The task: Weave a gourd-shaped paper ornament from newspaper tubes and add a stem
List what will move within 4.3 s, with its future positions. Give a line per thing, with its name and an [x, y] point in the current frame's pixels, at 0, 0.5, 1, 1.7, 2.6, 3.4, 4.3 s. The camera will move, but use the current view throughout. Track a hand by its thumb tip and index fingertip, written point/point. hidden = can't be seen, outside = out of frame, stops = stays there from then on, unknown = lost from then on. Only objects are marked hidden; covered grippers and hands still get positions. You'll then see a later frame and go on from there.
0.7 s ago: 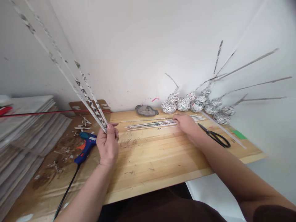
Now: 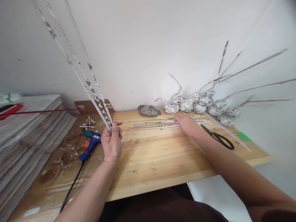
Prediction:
bundle of long newspaper tubes: [80, 75] [84, 77] [80, 72] [83, 74] [121, 66] [135, 84] [138, 72]
single newspaper tube: hidden hidden hidden [184, 108] [135, 85] [138, 90] [142, 75]
left hand: [116, 123]/[121, 125] [118, 124]/[122, 125] [116, 124]/[121, 125] [117, 124]/[122, 125] [137, 130]/[143, 129] [140, 133]/[146, 133] [142, 137]/[146, 139]
right hand: [177, 120]/[175, 122] [177, 121]/[174, 123] [178, 119]/[177, 121] [182, 106]/[179, 105] [133, 105]/[137, 106] [131, 113]/[136, 118] [131, 113]/[128, 115]

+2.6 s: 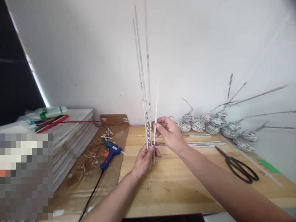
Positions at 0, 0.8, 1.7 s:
bundle of long newspaper tubes: [145, 93] [154, 106] [159, 98]
single newspaper tube: [157, 108] [158, 111] [163, 101]
left hand: [154, 146]/[158, 145] [156, 149]/[160, 150] [159, 153]/[161, 156]
right hand: [155, 123]/[157, 124] [153, 129]/[155, 134] [155, 130]/[149, 131]

